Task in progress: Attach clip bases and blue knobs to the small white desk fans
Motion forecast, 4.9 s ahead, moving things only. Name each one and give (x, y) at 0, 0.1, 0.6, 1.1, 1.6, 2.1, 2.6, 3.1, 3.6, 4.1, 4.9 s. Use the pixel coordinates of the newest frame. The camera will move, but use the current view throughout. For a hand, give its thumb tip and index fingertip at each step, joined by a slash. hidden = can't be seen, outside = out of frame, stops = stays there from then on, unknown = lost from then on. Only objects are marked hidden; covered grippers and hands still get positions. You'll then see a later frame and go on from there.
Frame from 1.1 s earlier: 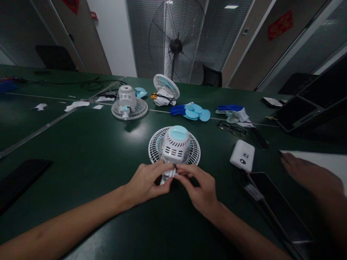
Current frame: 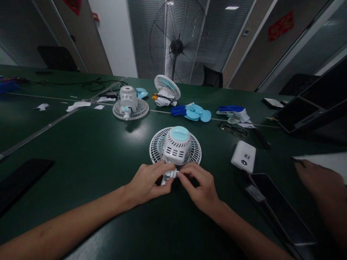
right hand: (180, 176)/(179, 177) (180, 175)/(179, 179) (181, 177)/(177, 175) (181, 180)/(177, 175) (179, 177)/(175, 175) (177, 177)/(176, 180) (177, 175)/(175, 180) (178, 171)/(175, 184) (178, 172)/(176, 187) (178, 170)/(176, 187) (178, 177)/(176, 179)

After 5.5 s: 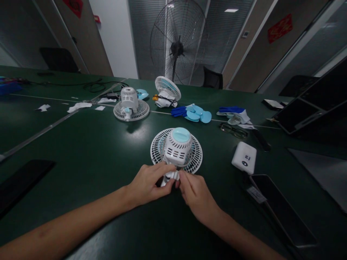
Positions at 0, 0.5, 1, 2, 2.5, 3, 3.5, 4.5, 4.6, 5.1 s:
small white fan with blue cap: (177, 149) (169, 150) (82, 129) (75, 119) stops
small white fan without cap: (131, 105) (131, 105) (131, 105) (131, 105) (131, 105) (133, 105) (165, 125) (181, 140) stops
white plastic clip base: (128, 116) (128, 116) (128, 116) (133, 118) (134, 119) (151, 133) (163, 149) (166, 172) (167, 176) (159, 163)
small blue screw knob: (127, 110) (127, 110) (127, 110) (127, 110) (127, 110) (127, 110) (127, 110) (183, 183) (183, 184) (184, 180)
left hand: (170, 180)/(176, 172) (149, 164)/(151, 157) (74, 145)/(64, 138) (133, 113)/(129, 108) (129, 113)/(128, 112) (137, 117)/(136, 114) (162, 145)/(163, 141) (169, 172)/(170, 166) (172, 181)/(170, 172) (155, 171)/(160, 162)
right hand: (178, 174)/(177, 187) (194, 169)/(193, 182) (188, 171)/(188, 184) (183, 178)/(184, 189) (182, 179)/(184, 190) (180, 171)/(177, 160) (178, 169)/(181, 148) (176, 180)/(172, 176) (177, 182)/(173, 177) (179, 177)/(172, 174)

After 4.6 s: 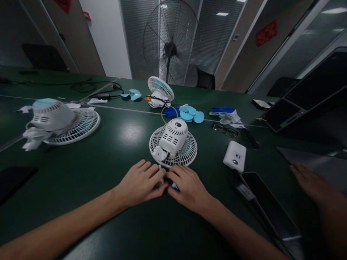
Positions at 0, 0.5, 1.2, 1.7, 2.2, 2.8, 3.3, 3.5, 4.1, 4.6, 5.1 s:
white plastic clip base: (160, 178) (152, 165) (146, 164) (148, 169) (147, 170) (146, 169) (147, 164) (148, 167) (150, 165) (155, 170) (153, 165)
small blue screw knob: (175, 186) (177, 182) (174, 180) (170, 184) (171, 179) (171, 180) (168, 184) (171, 182) (178, 164) (181, 162) (179, 163)
left hand: (164, 183)/(163, 174) (147, 174)/(152, 165) (152, 166)/(147, 160) (152, 170)/(149, 164) (151, 170)/(148, 164) (152, 168)/(149, 165) (152, 165)/(148, 161) (153, 167)/(148, 163) (153, 171)/(148, 166) (155, 171)/(152, 168) (149, 165)/(151, 163)
right hand: (169, 183)/(165, 179) (171, 179)/(164, 176) (178, 190)/(165, 177) (176, 192)/(162, 180) (174, 191)/(162, 181) (175, 190)/(163, 181) (170, 187)/(161, 179) (171, 185)/(163, 175) (178, 178)/(172, 169) (182, 175)/(178, 165) (180, 178)/(175, 168)

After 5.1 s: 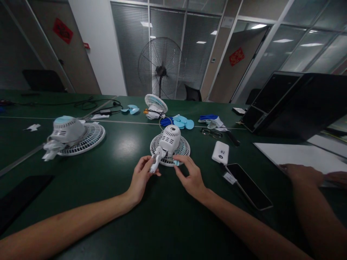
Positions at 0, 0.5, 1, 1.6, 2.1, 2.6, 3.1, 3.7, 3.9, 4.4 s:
white plastic clip base: (156, 163) (156, 161) (156, 161) (153, 155) (158, 156) (160, 160) (163, 166) stops
small blue screw knob: (176, 162) (175, 162) (176, 163) (171, 169) (175, 157) (165, 158) stops
left hand: (154, 159)/(155, 159) (154, 159)/(156, 156) (161, 163)/(157, 158) (159, 155)/(154, 154) (158, 156)/(157, 152) (159, 157)/(160, 156) (164, 162)/(167, 155) stops
right hand: (177, 167)/(174, 159) (176, 167)/(172, 160) (177, 166)/(172, 159) (173, 174)/(166, 167) (175, 162)/(172, 153) (167, 160)/(163, 153) (167, 159)/(166, 155) (215, 164)/(216, 161) unknown

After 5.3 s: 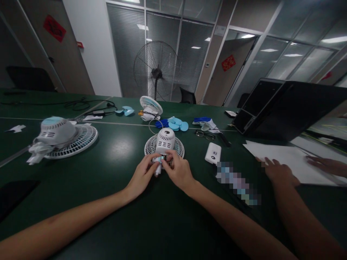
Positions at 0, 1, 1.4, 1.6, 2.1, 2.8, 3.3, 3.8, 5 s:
small blue screw knob: (161, 159) (160, 160) (159, 159) (159, 160) (161, 160) (161, 158) (159, 159) (160, 162) (161, 167)
left hand: (158, 163)/(161, 157) (158, 163)/(161, 157) (158, 163)/(160, 156) (158, 163)/(161, 157) (160, 162)/(163, 156) (159, 160)/(162, 155) (157, 161)/(161, 156) (157, 165)/(161, 159) (158, 169)/(163, 164)
right hand: (163, 162)/(162, 157) (164, 161)/(165, 166) (162, 159)/(163, 166) (162, 160)/(162, 165) (165, 159)/(165, 163) (165, 160)/(162, 156) (166, 162)/(161, 157) (164, 165)/(161, 161) (167, 169)/(162, 164)

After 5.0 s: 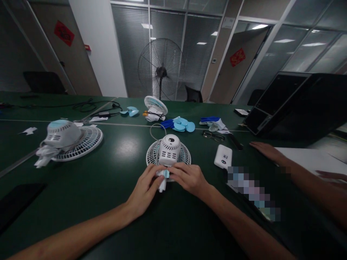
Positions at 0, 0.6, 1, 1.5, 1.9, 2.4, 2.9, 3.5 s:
right hand: (173, 176)/(168, 170) (171, 176)/(168, 172) (169, 171)/(170, 171) (168, 172)/(169, 176) (168, 179)/(167, 173) (169, 169)/(169, 176) (168, 169)/(167, 180) (168, 170)/(167, 180)

